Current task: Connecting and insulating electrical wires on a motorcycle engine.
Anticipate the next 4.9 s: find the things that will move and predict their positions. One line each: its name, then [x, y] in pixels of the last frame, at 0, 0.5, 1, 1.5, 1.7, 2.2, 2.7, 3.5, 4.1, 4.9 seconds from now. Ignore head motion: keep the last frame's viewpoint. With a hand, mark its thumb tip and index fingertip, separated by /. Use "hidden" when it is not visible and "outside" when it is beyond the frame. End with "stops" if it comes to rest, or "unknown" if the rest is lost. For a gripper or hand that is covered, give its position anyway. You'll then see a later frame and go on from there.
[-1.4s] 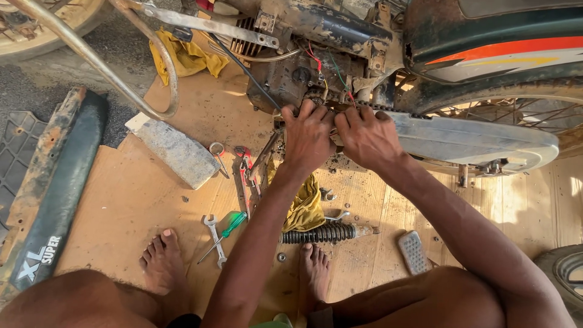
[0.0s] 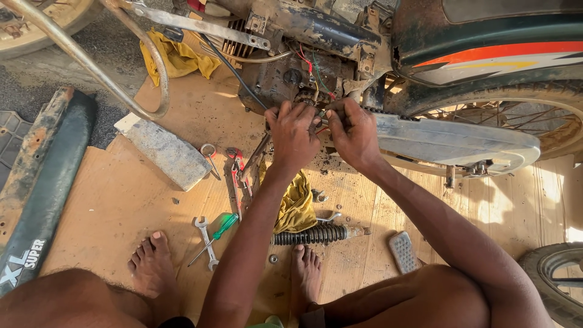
black ignition coil with thick cable: [273, 115] [265, 115] [269, 121] [273, 121] [273, 122] [271, 124] [252, 127] [257, 136] [250, 125] [254, 135]
bunch of red, yellow and green wires: [317, 87] [306, 89] [309, 90] [313, 95] [313, 97] [312, 98] [303, 94] [299, 100] [298, 95] [302, 94]
left hand: [307, 124]/[313, 118] [294, 105]/[296, 111] [295, 105]/[294, 113] [322, 125]/[308, 115] [318, 124]/[310, 118] [304, 121]/[305, 120] [284, 128]/[284, 113] [300, 143]/[282, 128] [286, 122]/[279, 117] [292, 126]/[281, 123]
right hand: [331, 113]/[331, 112] [340, 105]/[343, 104] [333, 123]/[331, 120] [330, 117]/[332, 111] [331, 114]/[334, 112] [330, 102]/[332, 108] [325, 83]/[322, 91] [319, 117]/[326, 117] [315, 112]/[324, 108] [312, 116]/[302, 107]

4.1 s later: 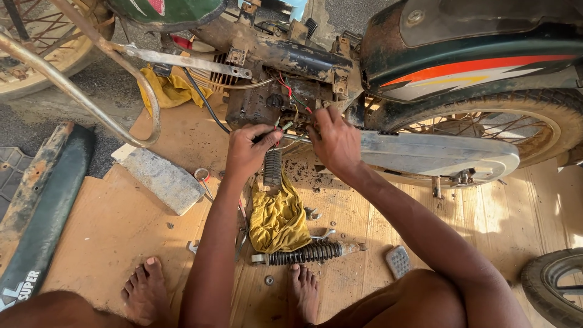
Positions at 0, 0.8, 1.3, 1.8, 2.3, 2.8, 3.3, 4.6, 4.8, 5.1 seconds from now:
left hand: [281, 134]/[275, 130] [288, 138]/[278, 136] [287, 136]/[279, 134] [287, 133]/[280, 134] [289, 134]/[283, 134] [292, 132]/[288, 133] stops
right hand: [309, 124]/[317, 120] [306, 128]/[297, 120] [302, 123]/[299, 117] [300, 122]/[298, 118] [300, 120]/[300, 114] [300, 124]/[299, 117] [304, 121]/[301, 116] [293, 113]/[294, 113] [299, 115]/[302, 112] [301, 119]/[303, 114]

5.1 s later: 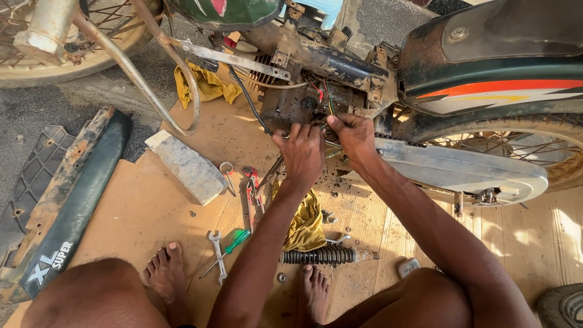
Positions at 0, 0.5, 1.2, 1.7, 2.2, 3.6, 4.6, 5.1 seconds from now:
left hand: [320, 132]/[317, 135] [320, 132]/[318, 132] [314, 138]/[315, 129] [319, 131]/[315, 131] [319, 139]/[314, 134] [312, 131]/[309, 132] [326, 145]/[314, 140] [326, 139]/[316, 138]
right hand: [329, 120]/[331, 116] [327, 118]/[328, 116] [323, 120]/[324, 118] [330, 117]/[326, 122] [329, 116]/[328, 126] [332, 116]/[330, 125] [333, 138]/[329, 136] [337, 131]/[331, 128]

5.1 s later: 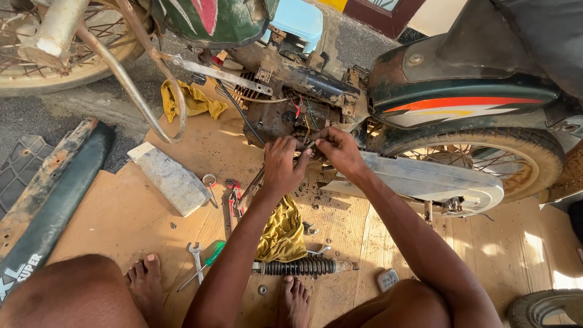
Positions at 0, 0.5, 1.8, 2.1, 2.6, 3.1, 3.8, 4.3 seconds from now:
left hand: [309, 150]/[300, 149] [294, 159]/[294, 139] [299, 154]/[290, 135] [307, 152]/[298, 144] [301, 148]/[295, 149] [293, 144]/[286, 144] [297, 133]/[293, 125] [299, 134]/[294, 127]
right hand: [320, 143]/[315, 141] [313, 151]/[308, 146] [306, 147]/[307, 137] [308, 145]/[307, 139] [313, 114]/[307, 108] [311, 112]/[306, 105] [313, 122]/[311, 115] [315, 122]/[313, 114]

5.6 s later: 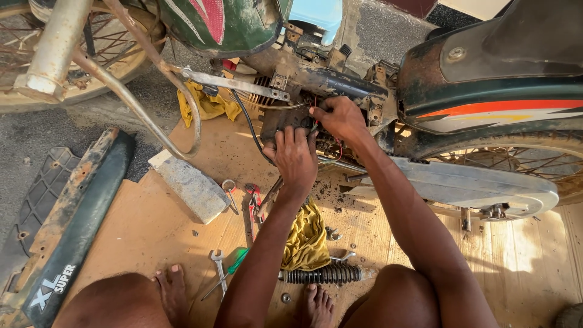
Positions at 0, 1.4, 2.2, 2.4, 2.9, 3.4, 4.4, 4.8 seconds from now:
black ignition coil with thick cable: [281, 159] [286, 156] [285, 147] [287, 145] [282, 147] [279, 144] [281, 145] [284, 143]
bunch of red, yellow and green wires: [318, 122] [310, 105] [304, 94] [303, 91] [300, 92] [300, 93] [297, 94] [299, 89]
left hand: [315, 132]/[305, 134] [309, 133]/[308, 127] [311, 127]/[306, 118] [313, 123]/[307, 116] [308, 115]/[302, 121] [307, 121]/[299, 121] [304, 125]/[302, 119] [306, 119]/[305, 116]
right hand: [311, 111]/[319, 115] [306, 108]/[319, 114] [303, 105]/[315, 114] [304, 102]/[310, 110] [300, 106]/[306, 111] [304, 100]/[307, 106] [294, 93]/[310, 103] [297, 92]/[311, 99]

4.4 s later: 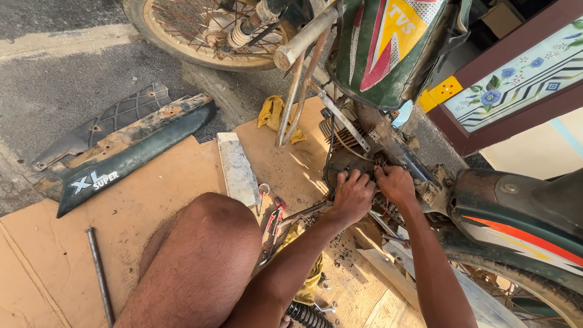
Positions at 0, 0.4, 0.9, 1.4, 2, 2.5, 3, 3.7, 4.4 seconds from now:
black ignition coil with thick cable: [338, 193] [341, 193] [338, 196] [340, 195] [341, 194] [339, 194] [337, 194] [339, 178] [339, 195]
bunch of red, yellow and green wires: [378, 169] [382, 166] [386, 171] [383, 181] stops
left hand: [366, 193]/[368, 188] [370, 190]/[370, 187] [374, 192]/[372, 191] [378, 195]/[370, 194] [374, 195]/[371, 196] [369, 195]/[369, 196] [373, 189]/[367, 191] [358, 182]/[348, 175] [345, 195]/[339, 202]
right hand: [377, 166]/[381, 181] [380, 167]/[384, 180] [386, 170]/[384, 187] [385, 178]/[382, 181] [382, 179]/[379, 185] [381, 181]/[379, 192] [386, 181]/[381, 193] [387, 216]/[378, 194] [389, 212]/[390, 209]

